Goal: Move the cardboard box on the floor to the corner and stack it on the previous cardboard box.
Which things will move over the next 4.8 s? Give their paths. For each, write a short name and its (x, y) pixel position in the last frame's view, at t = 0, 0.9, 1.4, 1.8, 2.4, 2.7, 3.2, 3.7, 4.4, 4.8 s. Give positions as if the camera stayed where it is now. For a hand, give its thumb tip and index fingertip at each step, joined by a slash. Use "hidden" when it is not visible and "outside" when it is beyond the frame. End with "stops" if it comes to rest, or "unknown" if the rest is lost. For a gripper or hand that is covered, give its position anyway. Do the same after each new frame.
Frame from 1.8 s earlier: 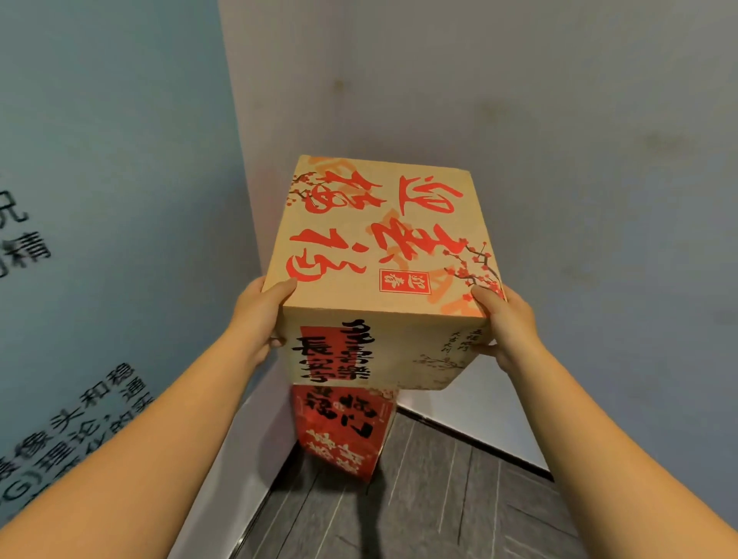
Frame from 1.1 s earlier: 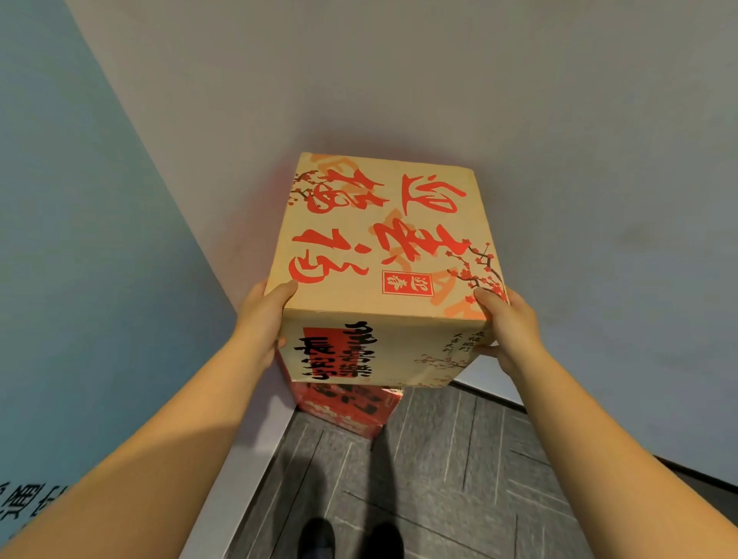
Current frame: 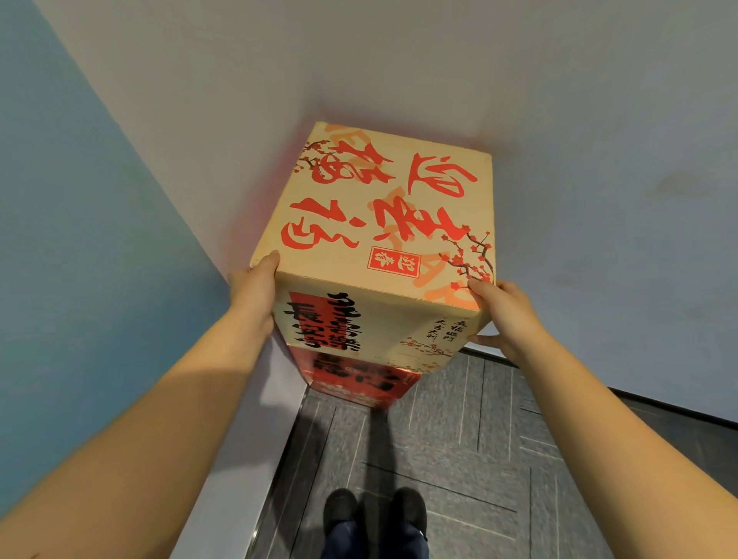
tan cardboard box with red calligraphy: (378, 248) (370, 247) (368, 245) (385, 257) (485, 348) hidden hidden hidden hidden hidden
left hand: (274, 253)/(267, 262) (266, 247)/(256, 252) (268, 244)/(258, 248) (275, 229)/(260, 224) unknown
right hand: (467, 278)/(471, 281) (454, 284)/(459, 286) (455, 281)/(458, 278) (477, 246)/(484, 253) (98, 542)/outside unknown

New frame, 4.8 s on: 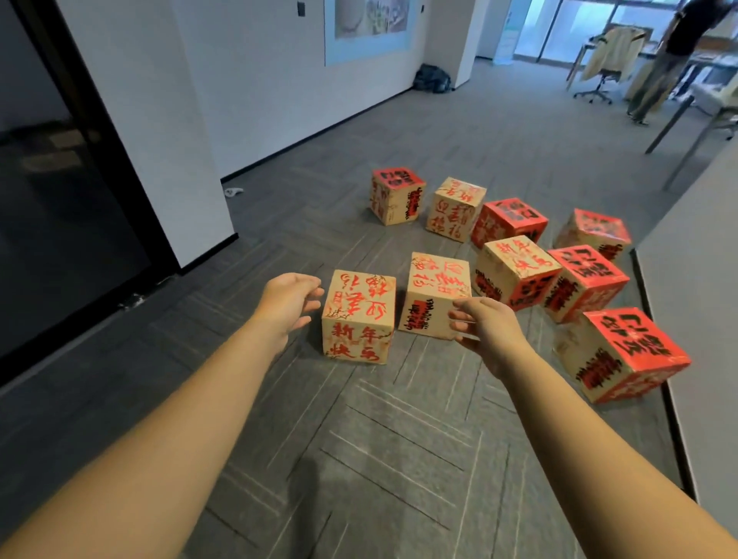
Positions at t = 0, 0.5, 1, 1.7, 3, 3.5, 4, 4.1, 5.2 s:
tan cardboard box with red calligraphy: (359, 315) (359, 315) (359, 315) (361, 307) (460, 217) (676, 324) outside outside hidden
left hand: (316, 276)/(322, 279) (327, 223)/(329, 226) (333, 266)/(337, 265) (331, 308)/(330, 308) (398, 200)/(398, 197) (569, 268)/(571, 260) outside outside unknown
right hand: (453, 302)/(452, 305) (411, 237)/(411, 235) (398, 277)/(395, 276) (386, 317)/(387, 317) (490, 244)/(493, 241) (732, 408)/(737, 407) outside unknown

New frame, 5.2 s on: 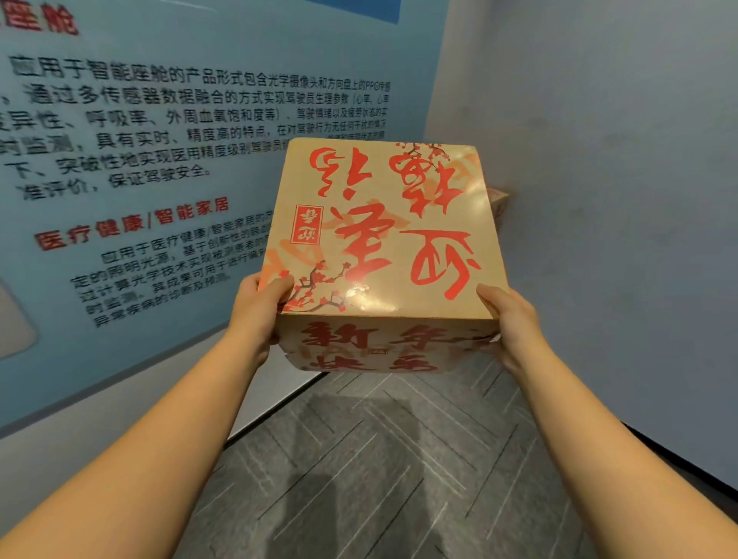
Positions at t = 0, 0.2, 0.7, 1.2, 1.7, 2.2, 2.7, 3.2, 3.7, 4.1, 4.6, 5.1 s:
tan cardboard box with red calligraphy: (386, 251) (403, 220) (426, 152) (466, 129) (472, 130) (471, 139) (475, 144) (477, 138) (472, 144) stops
left hand: (287, 274)/(282, 272) (322, 236)/(320, 238) (373, 162)/(375, 160) (421, 136)/(422, 132) (439, 123)/(437, 127) (446, 116)/(443, 122) (447, 146)/(436, 151) (448, 140)/(440, 145) (443, 148)/(431, 151) (437, 146)/(429, 145) stops
right hand: (475, 286)/(470, 279) (477, 247)/(473, 241) (479, 175)/(479, 174) (507, 141)/(506, 142) (513, 135)/(514, 142) (516, 127)/(518, 136) (503, 153)/(506, 161) (504, 148)/(507, 155) (500, 158)/(505, 162) (498, 162)/(502, 164) stops

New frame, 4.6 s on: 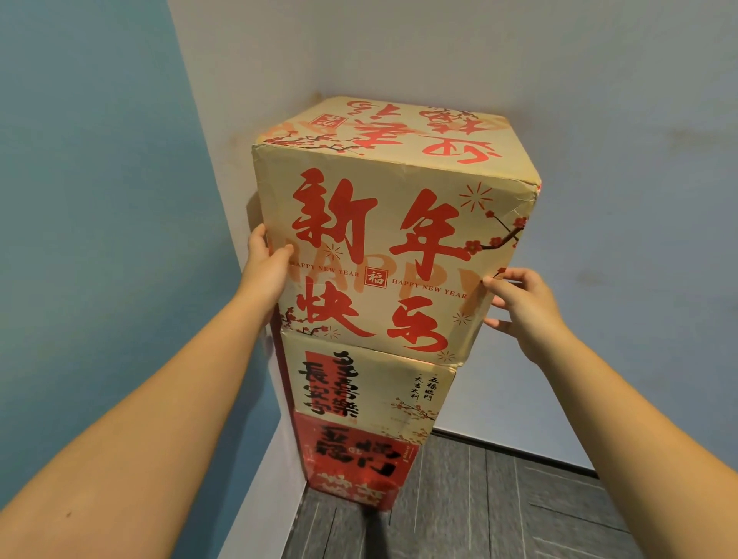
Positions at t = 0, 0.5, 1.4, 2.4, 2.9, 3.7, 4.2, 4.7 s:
left hand: (286, 239)/(266, 219) (283, 238)/(260, 221) (292, 271)/(306, 272) unknown
right hand: (484, 269)/(493, 270) (478, 270)/(483, 272) (436, 272)/(434, 277) unknown

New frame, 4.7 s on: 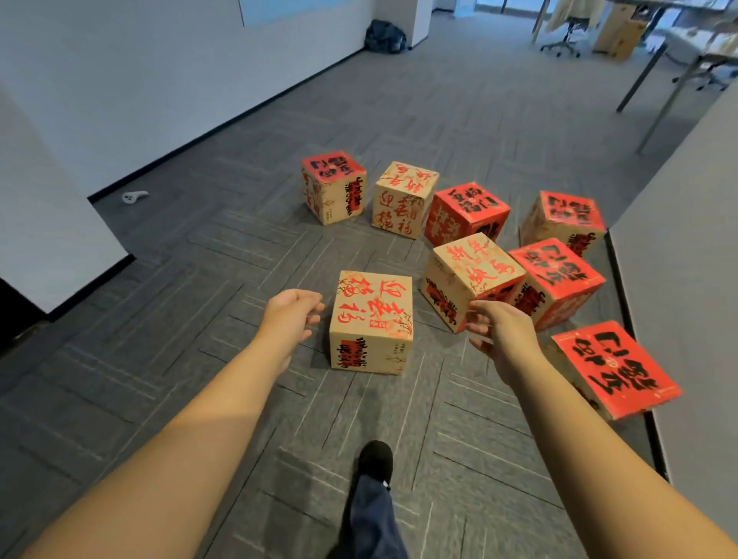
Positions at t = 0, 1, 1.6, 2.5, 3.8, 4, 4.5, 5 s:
tan cardboard box with red calligraphy: (372, 320) (374, 312) (381, 270) (555, 213) hidden hidden hidden hidden
left hand: (316, 293)/(322, 295) (339, 320)/(335, 321) (342, 271)/(340, 274) (484, 169)/(489, 173) unknown
right hand: (470, 303)/(469, 304) (403, 328)/(405, 329) (421, 277)/(418, 278) (595, 243)/(589, 242) unknown

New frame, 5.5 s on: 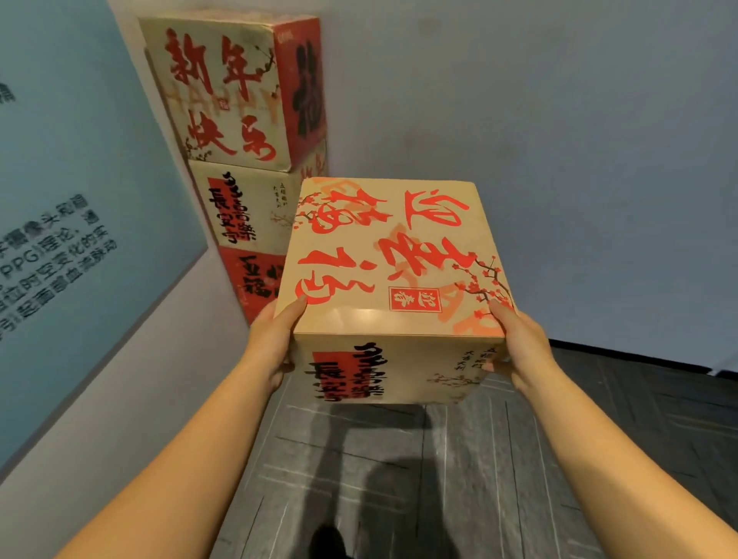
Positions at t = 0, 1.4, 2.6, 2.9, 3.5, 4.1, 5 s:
tan cardboard box with red calligraphy: (394, 286) (362, 293) (348, 296) (343, 276) (343, 276) (343, 276) hidden
left hand: (304, 292)/(305, 292) (335, 314)/(333, 313) (319, 313)/(321, 315) (322, 298)/(325, 300) (293, 158)/(296, 156) (104, 248)/(116, 244) unknown
right hand: (486, 299)/(484, 307) (396, 317)/(395, 317) (378, 319)/(378, 320) (382, 299)/(380, 300) (355, 159)/(353, 157) (197, 190)/(201, 187) unknown

